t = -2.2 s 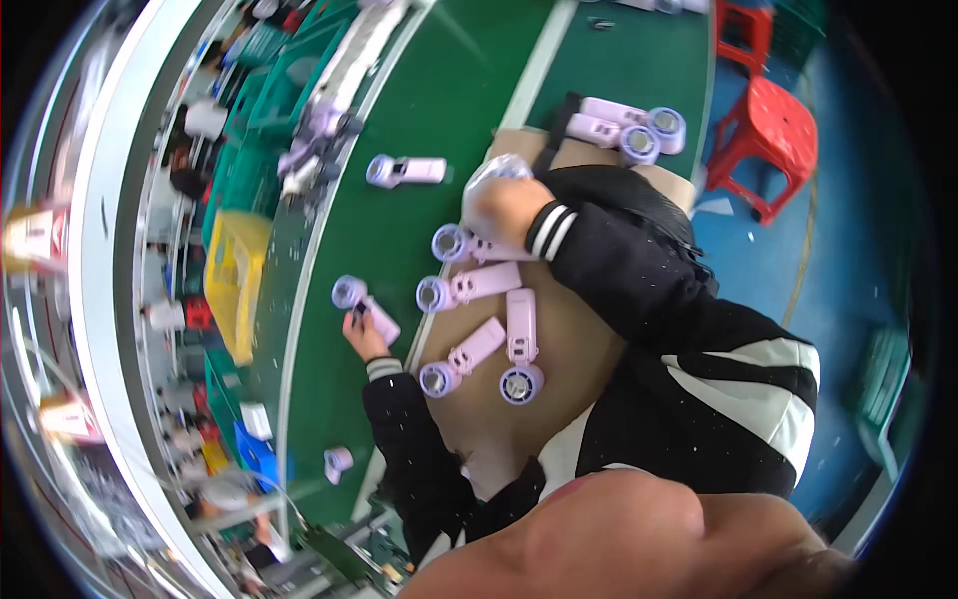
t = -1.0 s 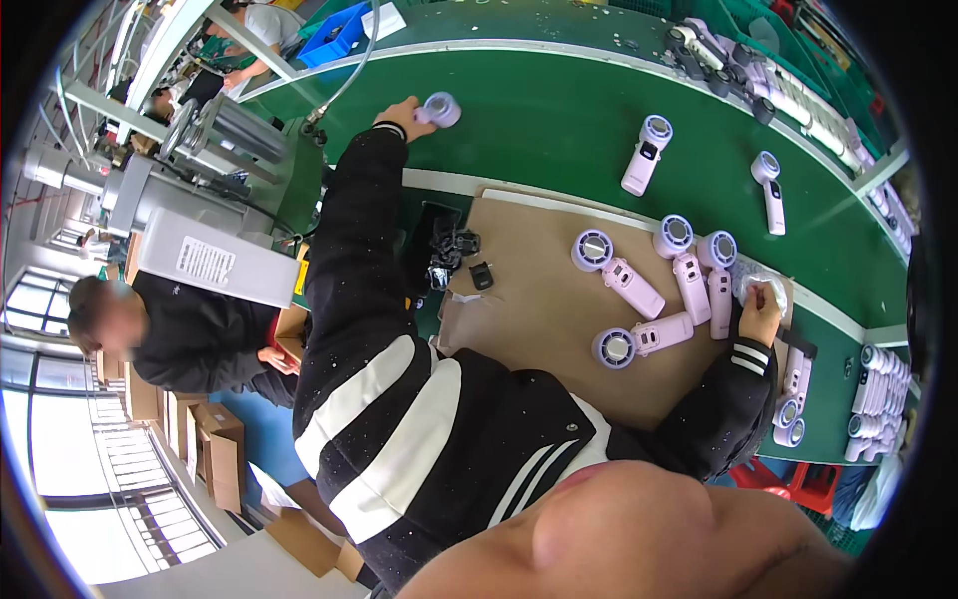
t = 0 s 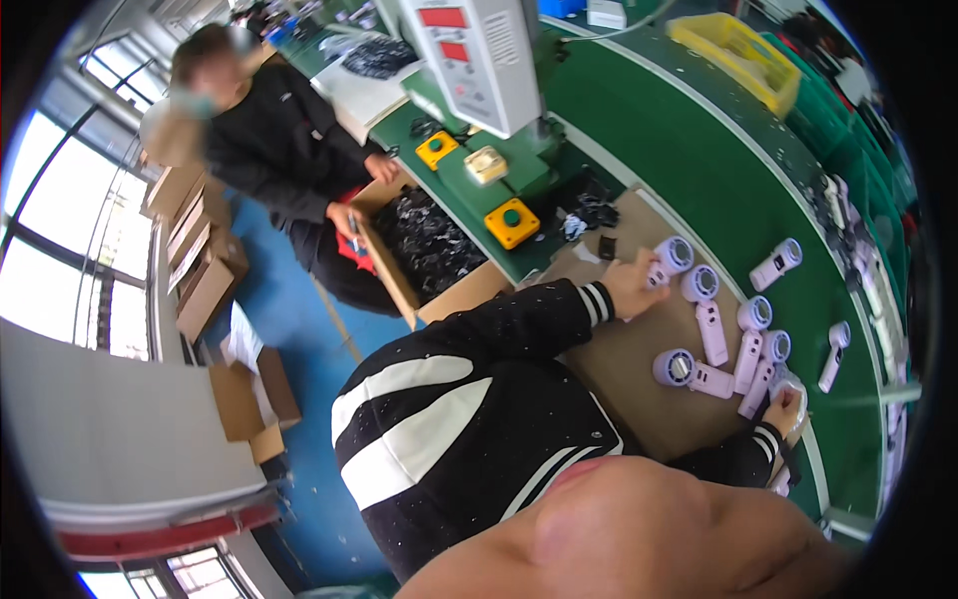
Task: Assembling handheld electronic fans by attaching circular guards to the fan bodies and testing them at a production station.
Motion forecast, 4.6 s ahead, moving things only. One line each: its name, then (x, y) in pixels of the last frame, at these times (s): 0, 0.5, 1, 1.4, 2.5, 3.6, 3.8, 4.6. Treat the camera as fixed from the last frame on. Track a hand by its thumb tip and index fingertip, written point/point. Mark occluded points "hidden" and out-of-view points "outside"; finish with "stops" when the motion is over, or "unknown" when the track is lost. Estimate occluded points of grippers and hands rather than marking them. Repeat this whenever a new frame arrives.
lilac handheld fan: (663, 267) (650, 290) stops
small black display cover: hidden hidden hidden hidden (638, 266) (655, 275) (660, 280) (663, 282)
left hand: (660, 293)/(649, 261) (636, 277)/(645, 257) (629, 276)/(649, 264) (627, 267)/(646, 253) (624, 269)/(640, 256) (641, 271)/(647, 267) (646, 280)/(651, 272) (642, 293)/(647, 277)
right hand: (774, 388)/(776, 385) (799, 396)/(800, 394) (811, 415)/(810, 412) (815, 406)/(820, 401) (660, 294)/(664, 288) (660, 294)/(672, 288) stops

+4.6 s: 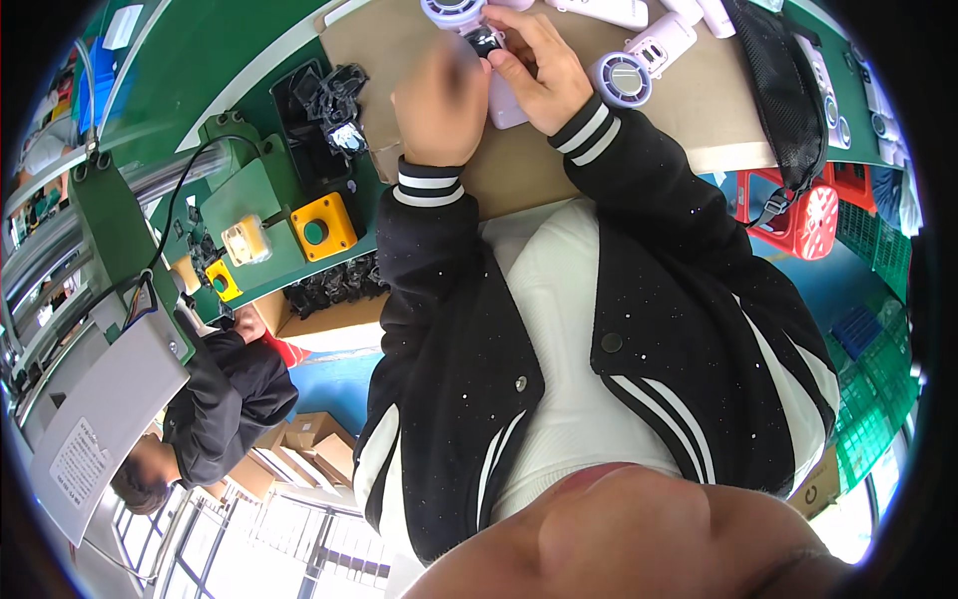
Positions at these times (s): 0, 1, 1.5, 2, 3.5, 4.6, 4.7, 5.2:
lilac handheld fan: (488, 63) (477, 19) (494, 16) (405, 33) outside outside hidden hidden
lilac handheld fan: (645, 57) (645, 57) (645, 57) (645, 57) (635, 39) (508, 75) stops
small black display cover: (482, 40) (476, 43) (440, 40) (409, 39) outside hidden hidden hidden
left hand: (482, 70)/(461, 49) (480, 70)/(453, 31) (480, 60)/(463, 37) (394, 56)/(369, 48) (596, 84)/(563, 5) (353, 61)/(326, 48) (357, 63)/(335, 51) (376, 70)/(366, 62)
right hand: (495, 59)/(492, 22) (511, 56)/(490, 12) (524, 37)/(503, 6) (467, 79)/(442, 65) outside outside outside (550, 70)/(540, 67)

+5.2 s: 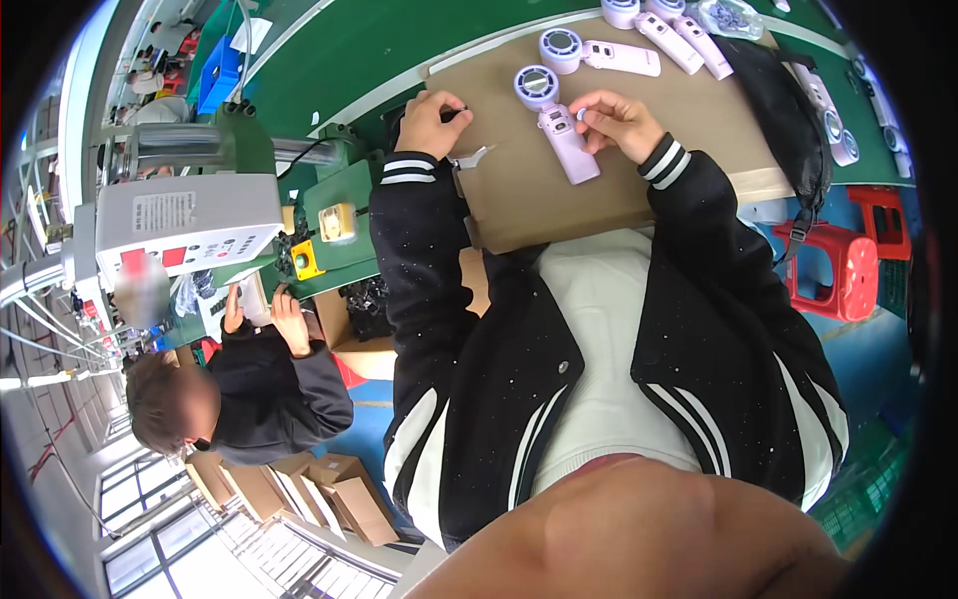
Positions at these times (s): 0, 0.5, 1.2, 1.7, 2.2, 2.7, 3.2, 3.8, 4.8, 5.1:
lilac handheld fan: (558, 126) (558, 127) (560, 129) (560, 127) (557, 129) (553, 90) (560, 53) outside hidden hidden
small black display cover: (448, 115) (523, 130) (535, 114) (557, 118) (549, 115) (555, 88) (529, 23) outside hidden hidden
left hand: (465, 116)/(458, 109) (516, 120)/(514, 124) (522, 126)/(521, 115) (550, 128)/(547, 119) (550, 129)/(535, 122) (555, 116)/(538, 88) (570, 80)/(550, 56) outside (438, 126)/(427, 108) (430, 126)/(416, 116)
right hand: (587, 116)/(579, 114) (568, 129)/(556, 121) (570, 125)/(564, 113) (568, 116)/(571, 115) (564, 122)/(568, 113) (565, 104)/(554, 77) (570, 71)/(562, 46) (733, 22)/(731, 19) (627, 37)/(626, 26) (579, 84)/(573, 78)

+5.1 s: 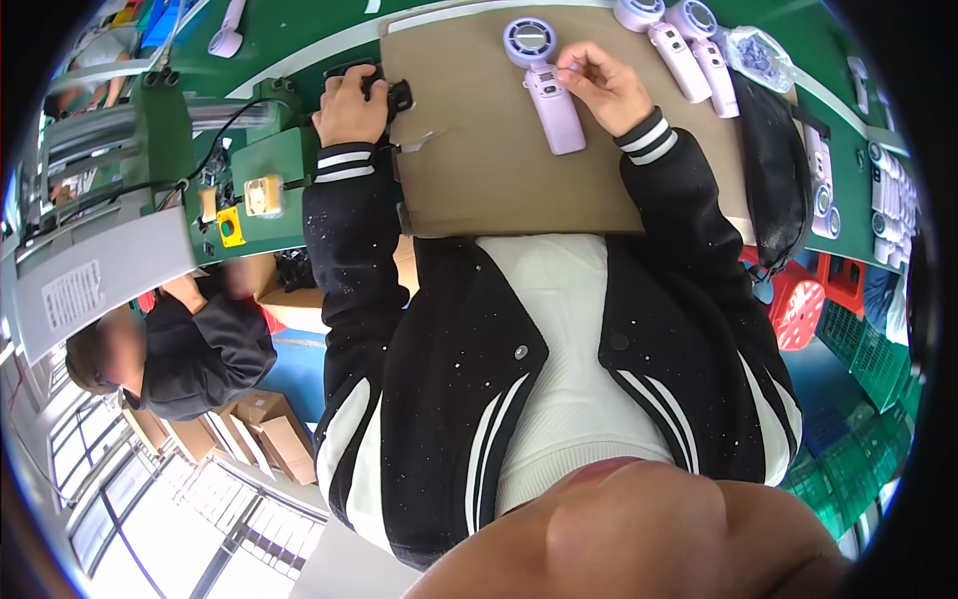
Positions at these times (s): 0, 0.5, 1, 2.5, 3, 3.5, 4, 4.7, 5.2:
lilac handheld fan: (546, 88) (546, 88) (544, 89) (547, 84) (543, 71) (554, 26) (589, 11) outside outside
small black display cover: hidden (373, 84) (372, 80) (545, 67) (535, 51) (554, 13) hidden hidden outside
left hand: (382, 87)/(368, 73) (375, 84)/(371, 70) (360, 86)/(358, 74) (519, 85)/(510, 81) (537, 83)/(522, 67) (548, 78)/(537, 48) (578, 71)/(570, 51) (604, 63)/(597, 45) outside
right hand: (562, 78)/(558, 70) (571, 87)/(557, 82) (558, 88)/(552, 79) (561, 82)/(564, 77) (569, 89)/(562, 75) (571, 70)/(567, 46) (592, 67)/(588, 50) (612, 69)/(611, 53) (599, 52)/(605, 26)

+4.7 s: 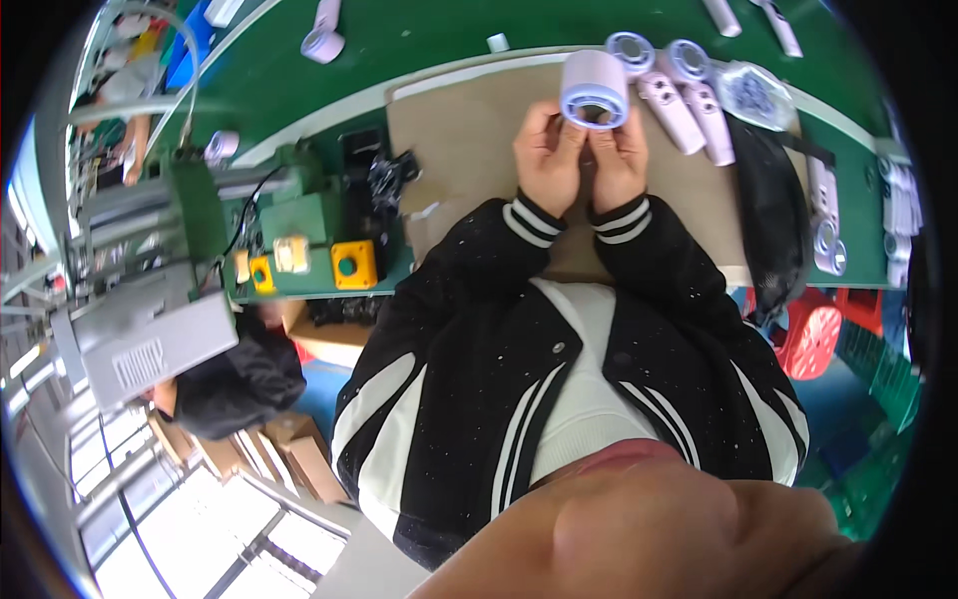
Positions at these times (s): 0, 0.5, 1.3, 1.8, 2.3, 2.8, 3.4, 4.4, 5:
lilac handheld fan: (593, 105) (459, 43) (374, 121) stops
lilac handheld fan: (323, 31) (323, 31) (366, 7) (492, 139) (493, 153) stops
small black display cover: hidden (452, 38) (359, 127) stops
small black display cover: hidden hidden hidden hidden hidden hidden hidden (393, 189) (452, 176)
left hand: (598, 130)/(592, 110) (515, 18)/(519, 15) (381, 21)/(368, 25) (480, 99)/(504, 100) (402, 168)/(399, 144) (408, 165)/(409, 143) (410, 174)/(415, 151) (395, 192)/(391, 178) (454, 203)/(450, 178)
right hand: (608, 132)/(608, 114) (599, 111)/(605, 81) (777, 86)/(778, 75) (771, 46)/(774, 39) (753, 49)/(753, 46) (768, 80)/(768, 80) (767, 76)/(764, 74) (651, 99)/(636, 80) (566, 150)/(563, 145)

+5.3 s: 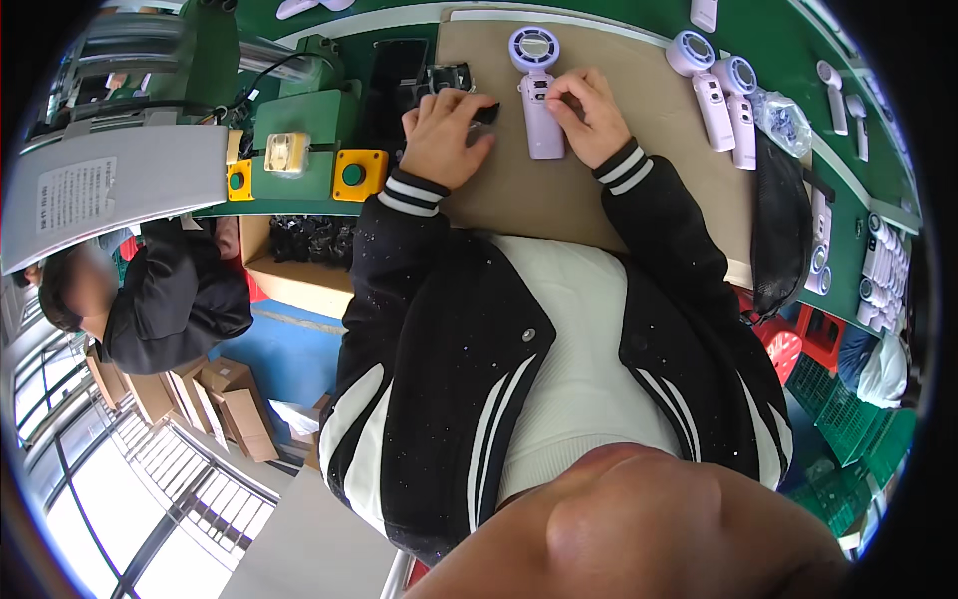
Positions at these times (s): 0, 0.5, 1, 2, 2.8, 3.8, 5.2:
lilac handheld fan: (539, 94) (540, 91) (543, 96) (584, 55) (578, 59) (601, 63) outside
lilac handheld fan: (311, 4) (311, 4) (311, 4) (311, 4) (311, 4) (311, 4) outside
small black display cover: (485, 114) (483, 90) (541, 87) (595, 69) (583, 65) hidden outside
left hand: (480, 129)/(487, 104) (479, 97)/(489, 75) (524, 89)/(525, 63) (564, 90)/(558, 51) (560, 89)/(554, 49) (584, 88)/(577, 70) outside
right hand: (558, 103)/(555, 98) (548, 89)/(548, 81) (552, 94)/(560, 94) (595, 85)/(583, 55) (591, 79)/(581, 52) (602, 89)/(599, 59) (787, 118)/(780, 107)

